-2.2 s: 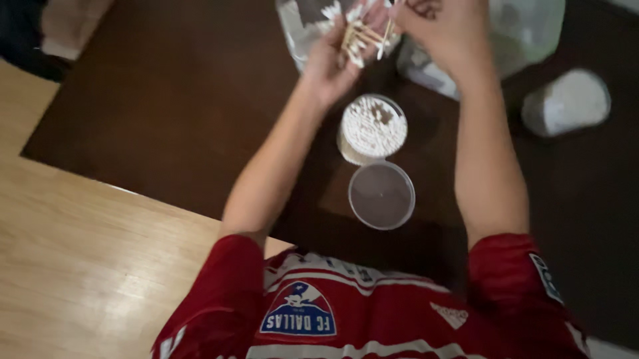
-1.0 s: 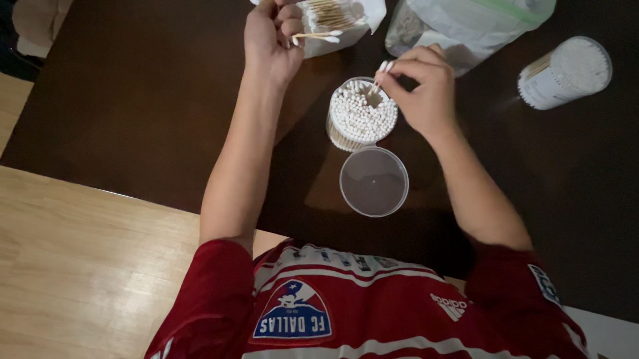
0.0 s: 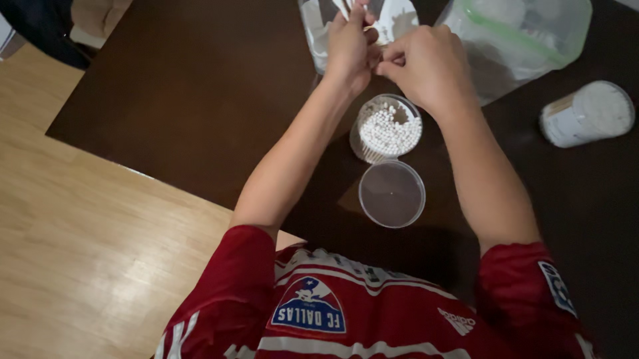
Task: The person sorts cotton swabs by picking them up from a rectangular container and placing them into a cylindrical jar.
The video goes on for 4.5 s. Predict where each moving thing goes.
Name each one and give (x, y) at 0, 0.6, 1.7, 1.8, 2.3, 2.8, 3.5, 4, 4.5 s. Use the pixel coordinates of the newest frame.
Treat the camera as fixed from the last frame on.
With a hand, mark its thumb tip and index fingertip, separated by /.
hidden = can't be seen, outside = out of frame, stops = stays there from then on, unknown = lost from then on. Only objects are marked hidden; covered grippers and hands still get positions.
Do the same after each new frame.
round clear swab jar with hinged lid: (386, 129) (386, 129) (386, 129) (395, 106) (409, 101) (409, 101) (454, 109) (498, 88) (498, 88)
tall plastic container with green lid: (509, 42) (509, 42) (509, 42) (509, 42) (509, 42) (504, 34) (500, 17) stops
small bunch of cotton swabs: (359, 20) (348, 42) (365, 63) (363, 59) (356, 59) (379, 72) (390, 82) (428, 65) (439, 67)
wooden cotton swab: (380, 58) (414, 78) (407, 96) hidden hidden hidden hidden hidden hidden
left hand: (357, 4)/(365, 11) (341, 17)/(353, 8) (369, 43)/(387, 32) (366, 41)/(386, 30) (358, 39)/(380, 24) (381, 51)/(401, 36) (388, 72)/(401, 56) (426, 53)/(445, 43) (444, 43)/(461, 35)
right hand: (378, 70)/(387, 61) (410, 79)/(414, 75) (412, 95)/(412, 84) (414, 81)/(414, 72) (404, 88)/(395, 68) (468, 65)/(492, 21) (461, 108)/(465, 84) (490, 64)/(490, 47) (453, 81)/(466, 69)

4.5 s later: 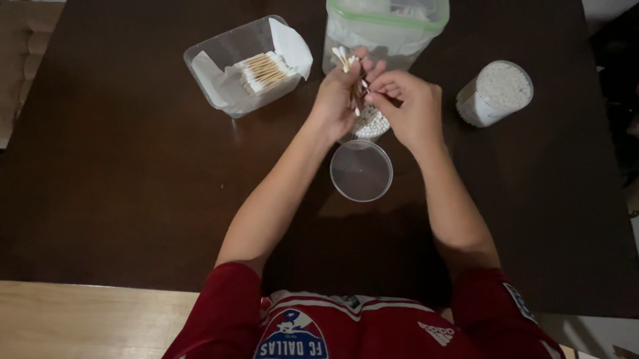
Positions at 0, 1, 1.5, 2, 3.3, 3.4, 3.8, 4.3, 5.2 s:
round clear swab jar with hinged lid: (369, 123) (369, 123) (369, 123) (369, 123) (351, 109) stops
small bunch of cotton swabs: (353, 84) (395, 56) (390, 89) (405, 69) (395, 86) (386, 86) (380, 89) (368, 90) hidden
left hand: (352, 61)/(365, 51) (399, 69)/(397, 38) (398, 111)/(411, 110) (370, 99)/(385, 92) (352, 130)/(341, 72) stops
right hand: (366, 95)/(373, 82) (413, 60)/(370, 55) (409, 68)/(389, 75) (417, 52)/(406, 55) (395, 86)/(395, 83) (377, 86)/(382, 82) (374, 88)/(377, 83) (362, 93)/(365, 81) (360, 108)/(366, 87)

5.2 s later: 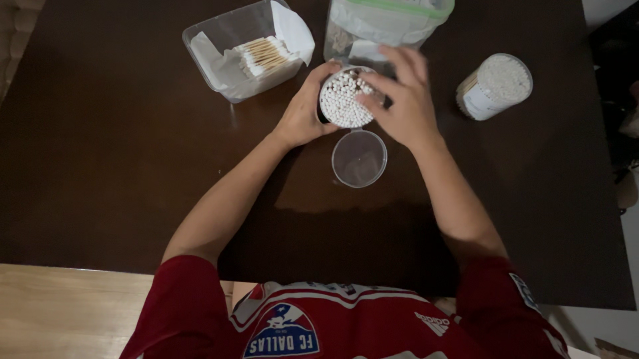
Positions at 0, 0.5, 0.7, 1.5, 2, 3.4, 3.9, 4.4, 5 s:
round clear swab jar with hinged lid: (350, 97) (350, 102) (348, 104) (351, 113) (352, 116) (357, 117) (354, 111) stops
left hand: (348, 127)/(337, 66) (346, 130)/(340, 72) (345, 131)/(341, 75) (340, 152)/(334, 77) (350, 145)/(344, 76) (346, 144)/(350, 86) (346, 136)/(344, 81) (345, 138)/(347, 83) (339, 141)/(345, 81)
right hand: (358, 102)/(365, 81) (351, 131)/(349, 85) (355, 135)/(350, 92) (373, 98)/(359, 80) (356, 134)/(358, 84) (355, 143)/(372, 106) (358, 126)/(373, 96) (344, 139)/(368, 99) (350, 145)/(353, 98)

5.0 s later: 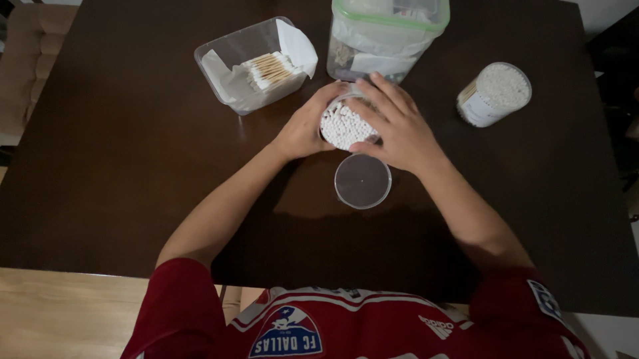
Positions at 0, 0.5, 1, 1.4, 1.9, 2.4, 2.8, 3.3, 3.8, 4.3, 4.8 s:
round clear swab jar with hinged lid: (349, 119) (347, 120) (341, 119) (334, 124) (338, 125) (326, 122) stops
thick bundle of cotton swabs: (270, 69) (270, 69) (270, 69) (270, 69) (270, 69) (276, 78) (283, 79) (280, 80) (278, 79) (277, 79) (276, 61)
left hand: (341, 147)/(343, 89) (347, 147)/(342, 90) (341, 146)/(334, 88) (338, 158)/(331, 90) (345, 157)/(331, 87) (301, 122)/(293, 102) (274, 103)/(275, 106) (280, 107)/(278, 107) (282, 109)/(280, 106) (283, 111)/(279, 107) (275, 106)/(270, 108)
right hand: (351, 151)/(352, 104) (342, 135)/(360, 102) (342, 134)/(349, 102) (327, 62)/(326, 49) (281, 74)/(259, 46) (296, 92)/(267, 67) (284, 93)/(282, 77) (294, 95)/(291, 79) (290, 94)/(283, 83) (290, 88)/(285, 83) (280, 77)/(277, 59)

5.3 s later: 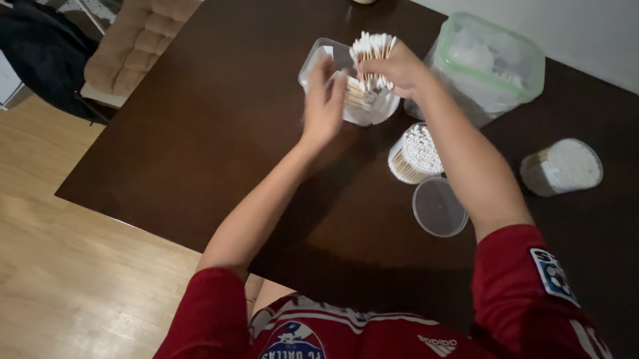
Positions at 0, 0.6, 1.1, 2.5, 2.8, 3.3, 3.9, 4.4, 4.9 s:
round clear swab jar with hinged lid: (416, 154) (416, 154) (416, 154) (441, 138) (443, 141) (435, 135) stops
thick bundle of cotton swabs: (373, 61) (427, 83) (419, 95) (390, 123) (391, 130) (395, 121) (392, 116) stops
left hand: (343, 73)/(330, 56) (429, 38)/(450, 67) (431, 79)/(438, 84) (405, 139)/(398, 133) (403, 150)/(402, 136) (399, 144)/(402, 126) (398, 139)/(400, 116) (402, 140)/(406, 120) (399, 139)/(401, 116)
right hand: (358, 68)/(356, 58) (420, 51)/(407, 67) (452, 45)/(424, 56) (423, 159)/(441, 130) (420, 157)/(449, 136) (407, 165)/(430, 133) (423, 159)/(435, 131) (419, 157)/(433, 129) (419, 155)/(431, 130)

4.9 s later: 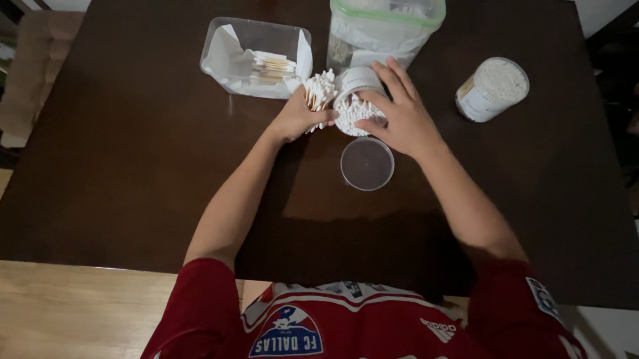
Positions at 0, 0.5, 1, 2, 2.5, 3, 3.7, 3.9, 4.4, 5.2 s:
left hand: (335, 115)/(332, 91) (335, 114)/(330, 94) (338, 116)/(336, 96) (339, 112)/(336, 94) (336, 109)/(332, 89) (340, 110)/(336, 92) (331, 110)/(327, 93) (329, 108)/(325, 90) stops
right hand: (357, 126)/(362, 98) (364, 128)/(362, 95) (347, 130)/(358, 99) (355, 122)/(361, 100) (354, 138)/(367, 94) (343, 146)/(361, 93) (355, 136)/(379, 82) (376, 105)/(382, 63) (359, 107)/(366, 60) (355, 105)/(373, 47)

